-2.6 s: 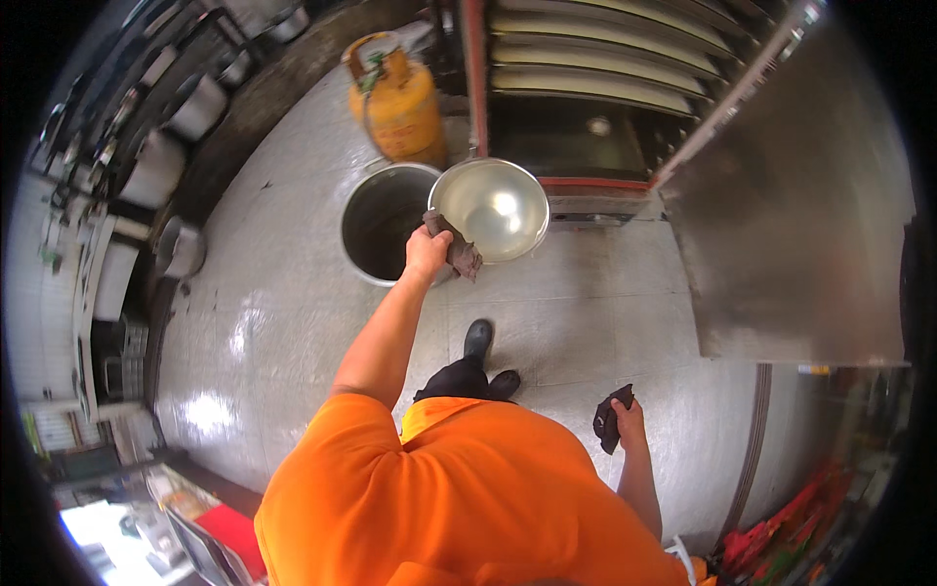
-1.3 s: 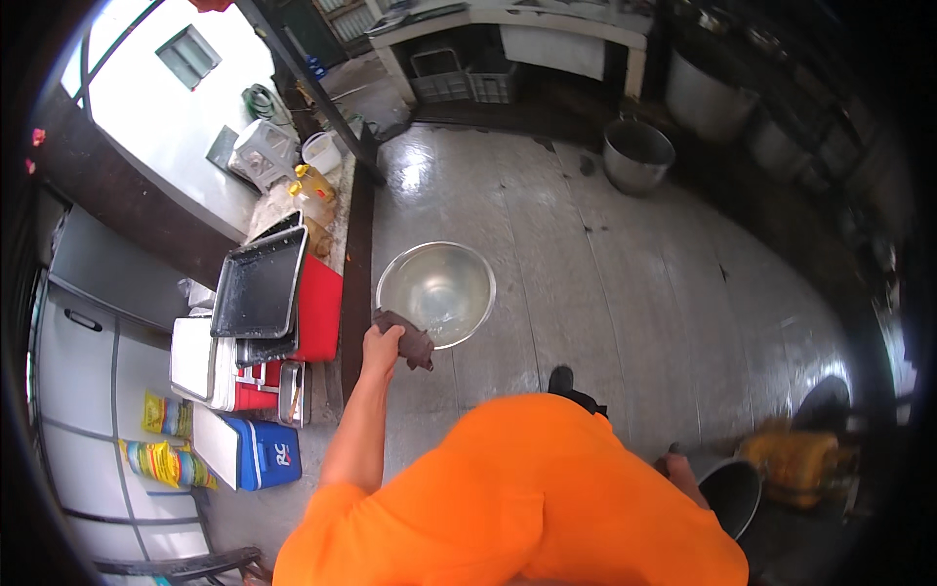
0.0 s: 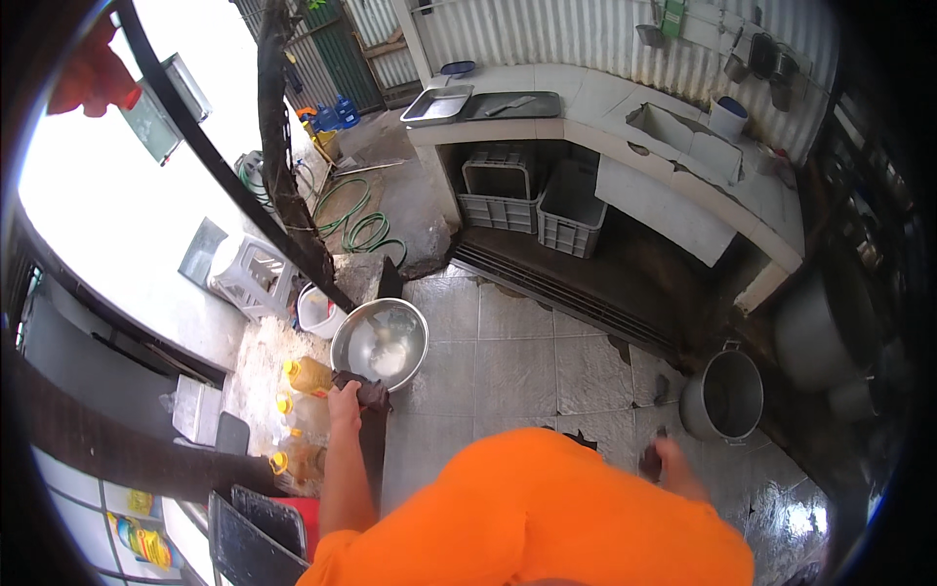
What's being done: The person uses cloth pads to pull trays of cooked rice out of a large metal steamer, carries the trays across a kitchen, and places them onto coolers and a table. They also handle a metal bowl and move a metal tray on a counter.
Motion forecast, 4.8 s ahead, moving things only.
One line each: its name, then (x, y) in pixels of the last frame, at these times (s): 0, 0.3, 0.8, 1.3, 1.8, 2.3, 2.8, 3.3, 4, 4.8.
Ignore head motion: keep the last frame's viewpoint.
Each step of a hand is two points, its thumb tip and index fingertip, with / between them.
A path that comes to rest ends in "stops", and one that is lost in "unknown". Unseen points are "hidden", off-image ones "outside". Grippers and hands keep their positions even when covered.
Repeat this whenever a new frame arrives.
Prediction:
round steel bowl: (379, 344) (379, 254) (375, 160) (379, 102) (403, 88) (426, 86) (422, 85) (422, 85) (401, 110) (416, 96)
dark brown cloth pad: (366, 390) (367, 295) (356, 184) (365, 120) (390, 101) (415, 96) (411, 92) (415, 93) (391, 122) (412, 106)
dark brown cloth pad: (651, 459) (598, 281) (574, 231) (555, 196) (545, 243) (509, 205) (509, 222) (510, 209) (535, 193) (521, 170)
left hand: (358, 383)/(356, 382) (359, 283)/(358, 283) (351, 177)/(350, 178) (362, 114)/(360, 116) (387, 96)/(385, 99) (411, 89)/(411, 94) (409, 86)/(410, 89) (408, 87)/(409, 90) (387, 116)/(386, 121) (406, 101)/(404, 104)
right hand: (655, 442)/(653, 441) (598, 264)/(599, 263) (578, 337)/(580, 345) (557, 187)/(561, 192) (552, 229)/(559, 241) (517, 195)/(524, 202) (504, 215)/(513, 228) (513, 201)/(520, 210) (535, 181)/(550, 192) (518, 154)/(531, 161)

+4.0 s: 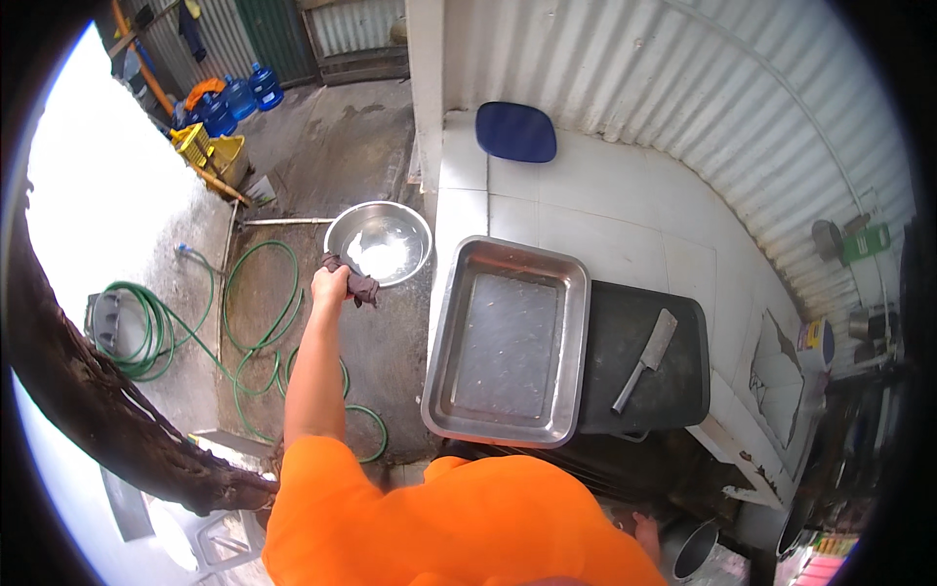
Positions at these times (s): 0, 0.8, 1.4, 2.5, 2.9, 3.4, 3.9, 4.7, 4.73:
round steel bowl: (378, 243) (406, 179) (353, 281) (547, 162) (676, 204) (746, 475) outside (662, 554) (662, 553)
dark brown cloth pad: (356, 283) (397, 209) (341, 320) (510, 178) (637, 236) (720, 475) outside (572, 426) (571, 417)
dark brown cloth pad: (627, 524) (626, 513) (626, 502) outside outside outside outside outside outside
left hand: (345, 268)/(341, 272) (383, 192)/(377, 194) (326, 306)/(320, 310) (550, 150)/(512, 134) (650, 224)/(620, 220) (729, 471)/(728, 464) outside/(687, 578) (576, 415)/(577, 413) (574, 407)/(575, 405)
right hand: (634, 515)/(640, 513) (636, 505)/(643, 501) (630, 486)/(635, 480) outside/(535, 584) outside outside outside (647, 585)/(653, 579) (648, 585)/(653, 578)

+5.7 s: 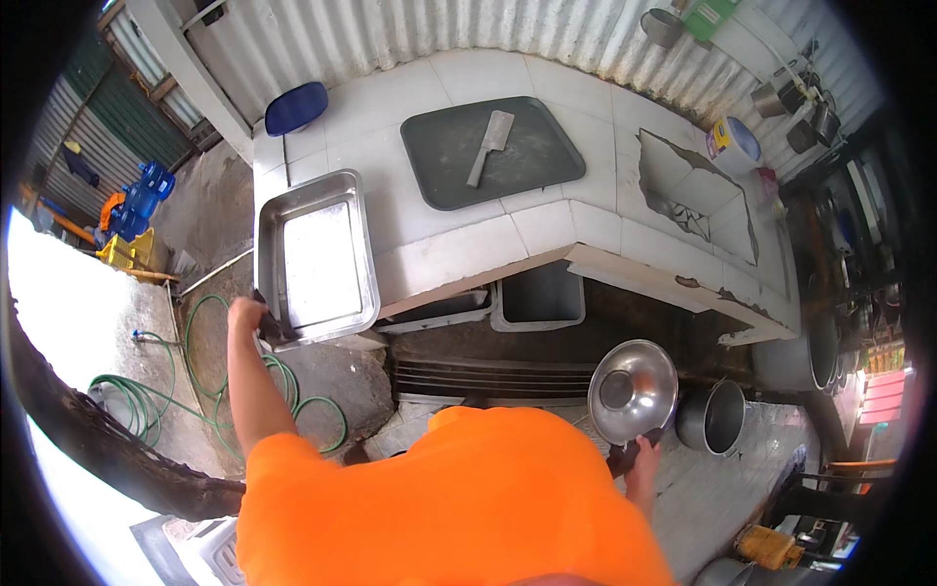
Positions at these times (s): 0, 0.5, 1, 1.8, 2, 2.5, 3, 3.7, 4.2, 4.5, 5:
round steel bowl: (632, 391) (638, 403) (667, 506) outside outside outside outside outside outside (757, 583) (753, 583)
dark brown cloth pad: (271, 324) (362, 311) (493, 415) (747, 532) (747, 578) outside outside outside outside (762, 578) hidden
dark brown cloth pad: (628, 454) (626, 468) (636, 549) outside outside outside outside outside outside outside outside
rectangular steel tray: (316, 259) (389, 237) (369, 228) stops
left hand: (263, 301)/(256, 303) (354, 295)/(346, 302) (504, 406)/(504, 402) (759, 526)/(750, 532) (759, 573)/(748, 580) outside outside outside outside (759, 581)/(759, 578) (761, 578)/(763, 573)
right hand: (639, 439)/(645, 429) (642, 449)/(648, 439) (651, 544)/(657, 536) outside outside outside outside outside outside outside outside

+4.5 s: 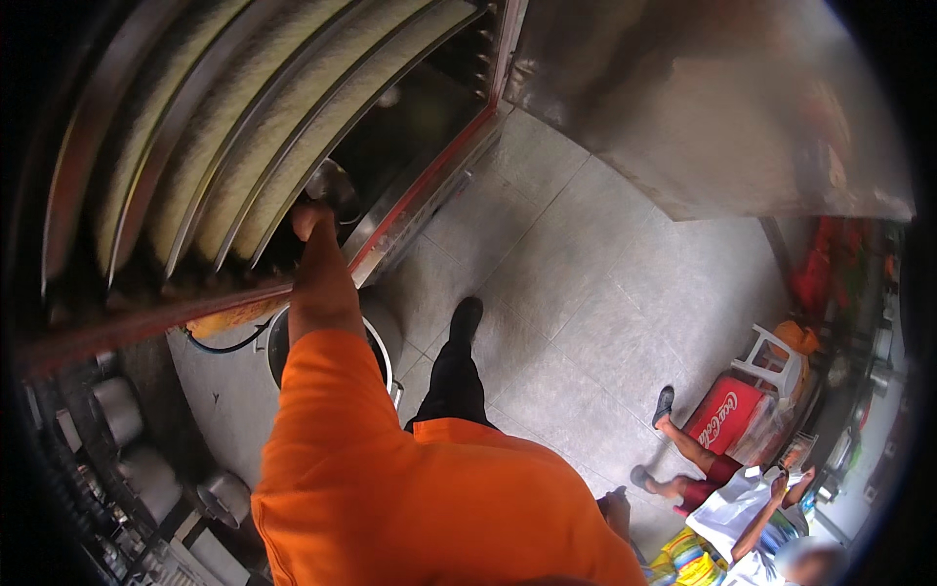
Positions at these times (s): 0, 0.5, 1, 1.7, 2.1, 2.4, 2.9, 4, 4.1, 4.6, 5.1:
round steel bowl: (334, 192) (353, 182) (368, 192) (378, 166) (353, 326) (357, 503) outside outside outside outside outside
dark brown cloth pad: (306, 202) hidden hidden (360, 213) (352, 375) (362, 524) outside outside outside outside outside
dark brown cloth pad: (609, 505) (626, 456) (626, 461) (634, 448) (629, 433) (595, 476) (405, 550) (270, 585) (274, 581) outside outside
left hand: (320, 202)/(311, 212) (324, 175)/(310, 185) (340, 190)/(333, 200) (354, 204)/(349, 200) (336, 368)/(331, 355) (351, 522)/(342, 514) outside outside outside outside outside
right hand: (609, 492)/(609, 491) (635, 433)/(644, 430) (630, 438)/(635, 437) (635, 429)/(638, 426) (627, 418)/(628, 413) (581, 464)/(581, 456) (382, 552)/(377, 545) outside (269, 585)/(267, 579) (273, 566)/(273, 558) outside

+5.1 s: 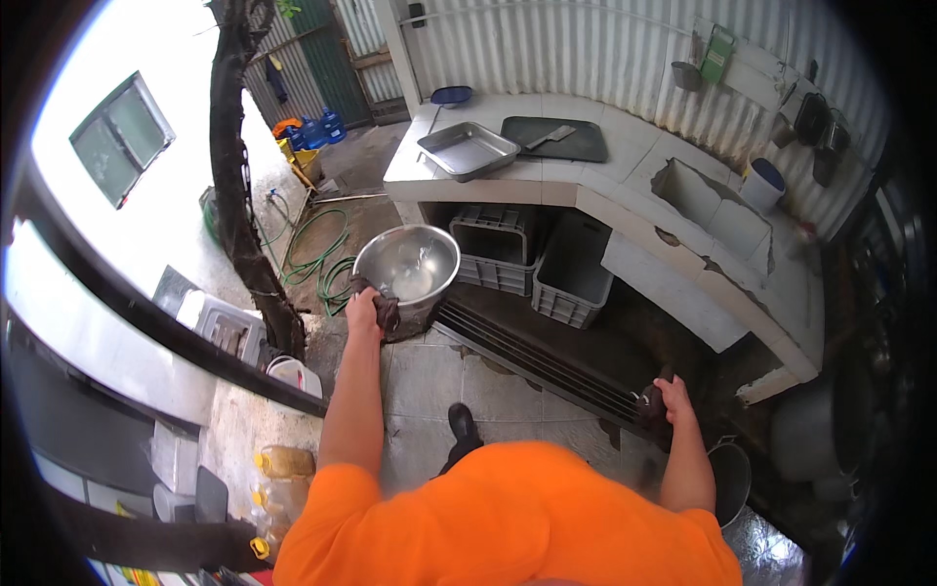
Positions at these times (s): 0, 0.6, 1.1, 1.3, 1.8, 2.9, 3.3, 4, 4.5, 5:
round steel bowl: (407, 265) (426, 154) (429, 146) (434, 143) (418, 147) (431, 121) (481, 108) (540, 102) (531, 91) (547, 147)
dark brown cloth pad: (379, 305) (407, 178) (406, 166) (409, 164) (395, 168) (411, 139) (463, 120) (531, 93) (524, 78) (518, 160)
dark brown cloth pad: (654, 403) (627, 391) (608, 382) (620, 363) (628, 353) (621, 385) (602, 388) (530, 430) (523, 420) hidden
left hand: (379, 291)/(376, 288) (403, 164)/(401, 163) (406, 152)/(404, 152) (407, 153)/(405, 152) (391, 155)/(389, 157) (409, 125)/(403, 128) (464, 107)/(459, 108) (531, 95)/(529, 94) (522, 84)/(520, 82) (520, 145)/(522, 147)
right hand: (659, 386)/(660, 381) (582, 462)/(585, 466) (614, 360)/(623, 367) (625, 340)/(638, 347) (628, 328)/(642, 335) (632, 366)/(636, 371) (612, 376)/(614, 380) (525, 422)/(532, 423) (530, 413)/(533, 416) (513, 477)/(513, 478)

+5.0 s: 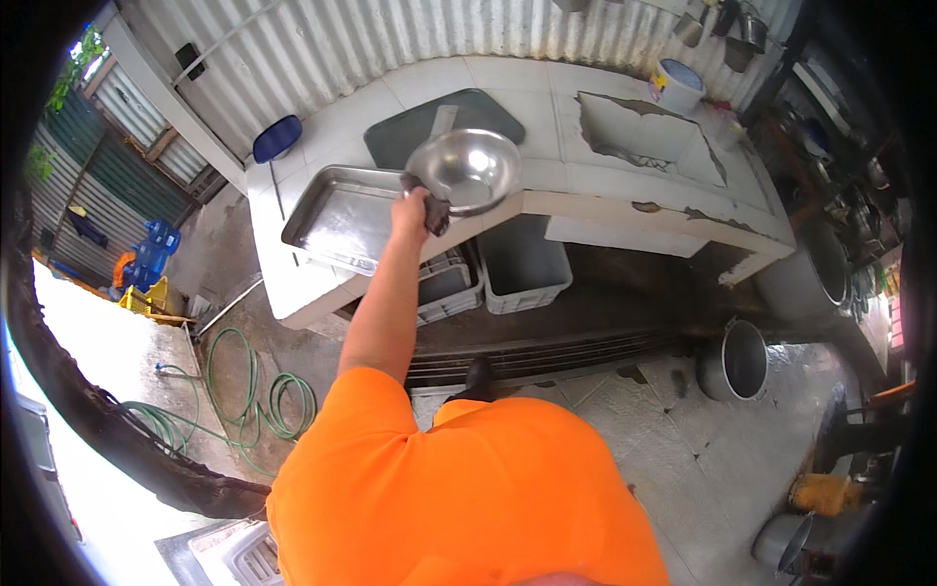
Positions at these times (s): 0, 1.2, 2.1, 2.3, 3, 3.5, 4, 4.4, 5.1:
round steel bowl: (464, 171) (534, 159) stops
dark brown cloth pad: (430, 208) (451, 283) (350, 277) (352, 278) (331, 267) (293, 249) (315, 264) (326, 238) (387, 206)
dark brown cloth pad: hidden hidden hidden hidden (661, 369) (666, 387) hidden hidden (641, 391)
rectangular steel tray: (351, 220) (351, 220) (332, 220) (333, 219) (312, 214) (308, 203) (345, 202) (367, 182) (423, 152)
left hand: (424, 188)/(423, 185) (431, 272)/(454, 268) (317, 278)/(329, 283) (319, 283)/(329, 293) (311, 259)/(313, 262) (276, 232)/(275, 233) (299, 247)/(303, 250) (315, 221)/(317, 224) (378, 189)/(380, 190)
right hand: (618, 491)/(616, 491) (652, 450)/(653, 450) (644, 411)/(646, 410) (641, 407)/(643, 407) (650, 371)/(651, 375) (655, 384)/(658, 386) (633, 386)/(634, 384) (622, 371)/(621, 376) (629, 398)/(632, 389)

